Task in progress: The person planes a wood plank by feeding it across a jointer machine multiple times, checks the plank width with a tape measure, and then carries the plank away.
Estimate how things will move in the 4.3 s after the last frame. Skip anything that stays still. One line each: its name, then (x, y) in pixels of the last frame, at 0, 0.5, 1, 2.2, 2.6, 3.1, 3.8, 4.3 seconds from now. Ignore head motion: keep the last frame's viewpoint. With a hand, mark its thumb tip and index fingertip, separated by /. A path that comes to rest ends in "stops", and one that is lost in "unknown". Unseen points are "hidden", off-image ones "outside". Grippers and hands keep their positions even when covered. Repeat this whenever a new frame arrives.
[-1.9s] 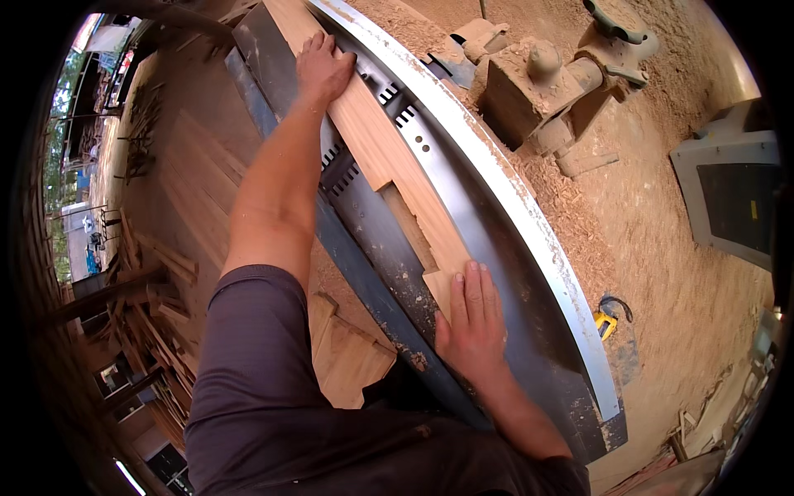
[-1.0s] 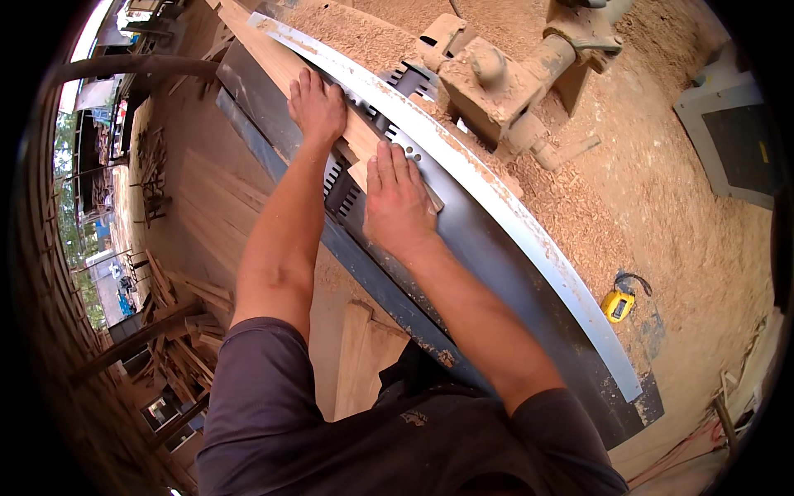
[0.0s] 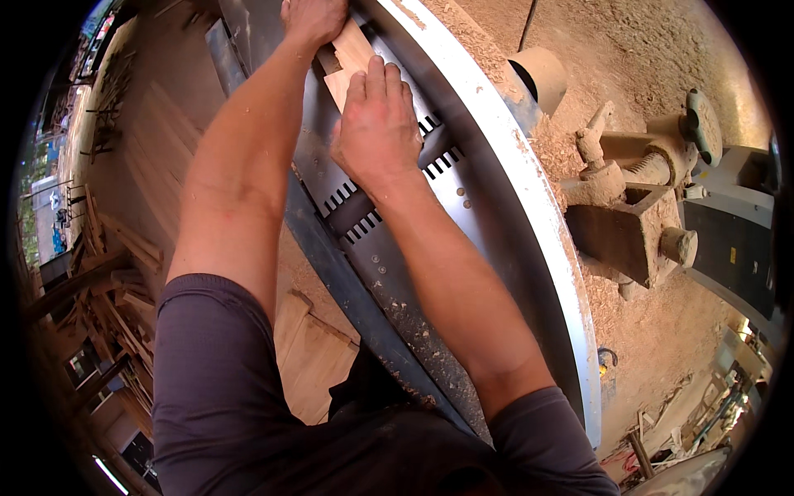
long notched wood plank: (349, 50) (356, 105) (492, 319) (356, 54) (330, 21) outside outside (246, 243)
left hand: outside (427, 156)/(392, 112) (491, 302)/(469, 269) (391, 87)/(362, 51) (371, 51)/(346, 21) (343, 12)/outside (353, 83)/(311, 86) (404, 323)/(409, 312)
right hand: (348, 121)/(365, 78) (438, 321)/(457, 289) (483, 410)/(503, 393) (416, 259)/(432, 218) (390, 213)/(408, 168) (363, 140)/(376, 107) (342, 140)/(355, 78) (410, 403)/(434, 384)

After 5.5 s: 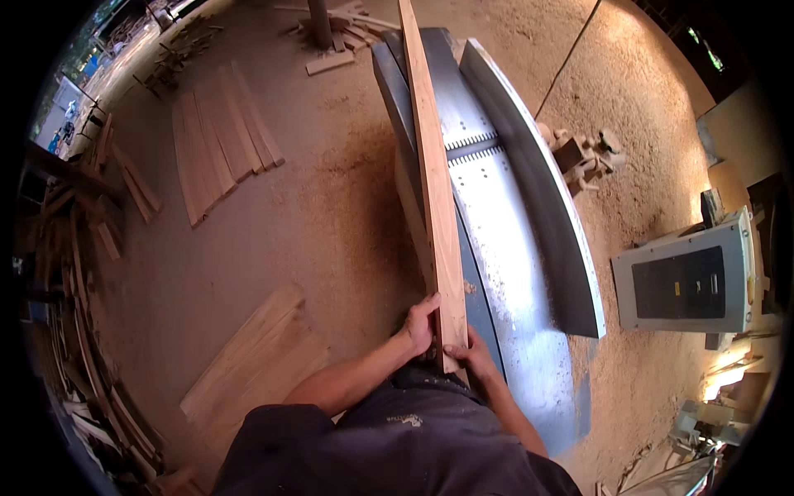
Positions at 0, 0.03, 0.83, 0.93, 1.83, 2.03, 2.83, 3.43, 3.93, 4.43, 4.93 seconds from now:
long notched wood plank: (434, 174) (433, 178) (446, 244) (450, 235) (446, 265) stops
yellow tape measure: hidden hidden hidden hidden hidden (606, 308) (496, 399) (504, 346) (487, 344) stops
left hand: (437, 293)/(454, 293) (435, 294)/(452, 294) (412, 296)/(428, 295) (409, 309)/(424, 305) (394, 374)/(384, 366) (432, 389)/(421, 375) (476, 389)/(476, 375) (354, 327)/(341, 315) (413, 332)/(420, 331) stops
right hand: (445, 347)/(451, 321) (443, 348)/(450, 322) (571, 357)/(574, 351) (575, 361)/(578, 356) (573, 278)/(568, 274) (592, 303)/(596, 298) (477, 401)/(483, 386) (506, 333)/(503, 329) (486, 331)/(488, 331) stops

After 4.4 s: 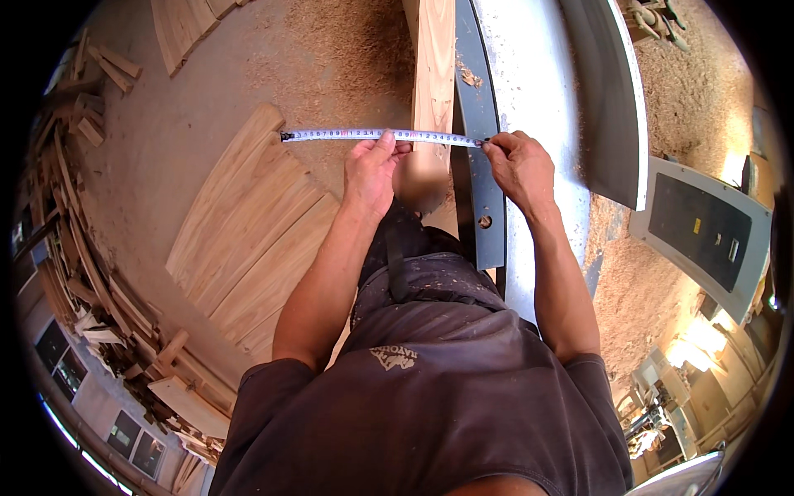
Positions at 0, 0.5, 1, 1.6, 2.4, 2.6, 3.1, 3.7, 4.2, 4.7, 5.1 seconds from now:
long notched wood plank: (435, 62) (435, 62) (435, 62) outside outside hidden hidden outside (592, 124) (584, 89) (584, 43)
yellow tape measure: (491, 145) (491, 146) (491, 148) (553, 201) (631, 192) hidden hidden hidden hidden (618, 165) (618, 165)
left hand: (384, 131)/(398, 136) (384, 132)/(395, 137) (384, 130)/(396, 137) (432, 133)/(416, 117) (443, 85)/(505, 86) (506, 10)/(579, 24) unknown
right hand: (492, 144)/(492, 147) (490, 147)/(490, 149) (490, 147)/(491, 149) (538, 188)/(531, 191) (613, 180)/(613, 172) (612, 161)/(611, 147) (636, 217)/(645, 205) (502, 227)/(550, 198) (513, 328)/(542, 316) (508, 301)/(534, 281) (511, 244)/(539, 220)

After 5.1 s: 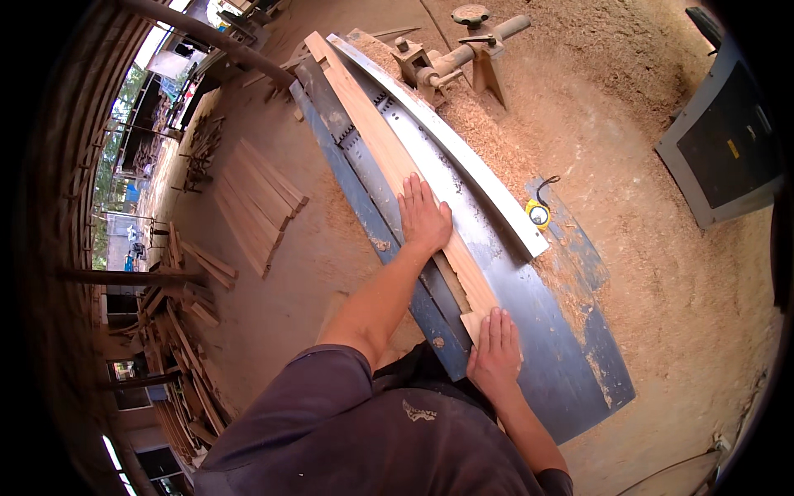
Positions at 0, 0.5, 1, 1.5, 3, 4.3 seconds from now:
long notched wood plank: (401, 167) (373, 118) (359, 96) (366, 100) (344, 77) (381, 117)
left hand: (443, 204)/(419, 180) (408, 147)/(389, 128) (385, 110)/(372, 98) (369, 83)/(359, 74) (375, 88)/(361, 79) unknown
right hand: (475, 350)/(488, 319) (435, 275)/(447, 242) (405, 212)/(416, 182) (384, 164)/(392, 135) (381, 155)/(385, 132) (476, 291)/(472, 275)

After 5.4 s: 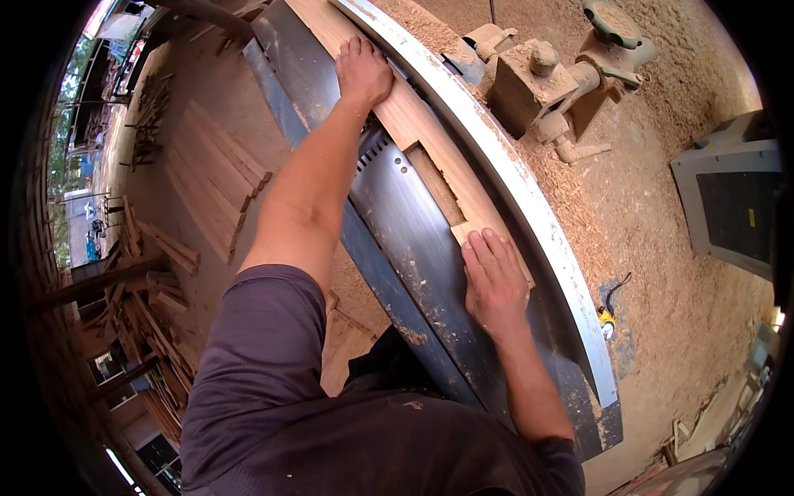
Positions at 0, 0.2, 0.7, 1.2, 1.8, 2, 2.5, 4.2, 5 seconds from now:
long notched wood plank: (391, 105) (382, 87) (348, 41) (347, 35) (336, 23) (331, 18) (311, 3) (407, 226) (387, 168)
left hand: (379, 52)/(368, 43) (369, 41)/(360, 34) (378, 53)/(368, 41) (369, 47)/(362, 34) (348, 23)/(345, 15) (345, 19)/(342, 12) (337, 8)/(334, 4) (422, 362)/(445, 330) (375, 236)/(396, 211)
right hand: (478, 266)/(469, 247) (469, 244)/(458, 221) (441, 194)/(431, 171) (421, 168)/(411, 142) (394, 126)/(381, 102) (386, 114)/(374, 92) (363, 83)/(355, 66) (509, 442)/(504, 418) (510, 460)/(507, 437)

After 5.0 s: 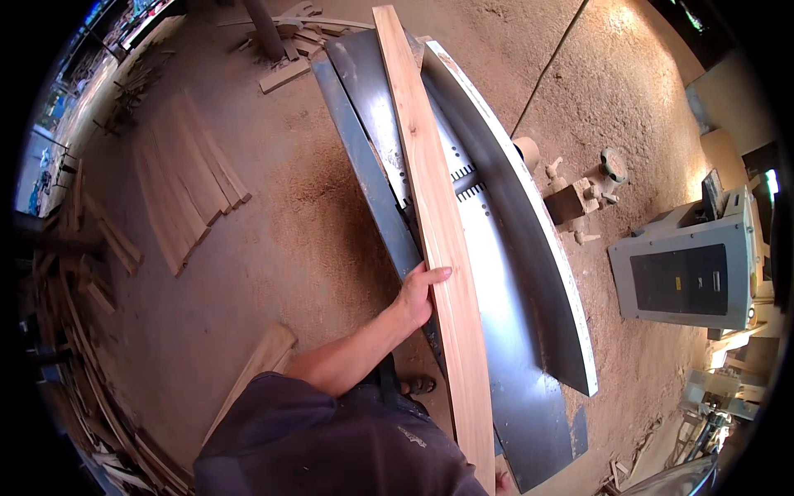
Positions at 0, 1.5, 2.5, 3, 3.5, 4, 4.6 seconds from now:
long notched wood plank: (440, 223) outside (509, 370) (498, 357) (503, 357) (498, 390) (495, 394)
left hand: (449, 272)/(453, 258) outside/(609, 463) (529, 437)/(525, 415) (516, 376)/(510, 362) (535, 473)/(529, 472) (512, 444)/(528, 428) (493, 426)/(504, 413)

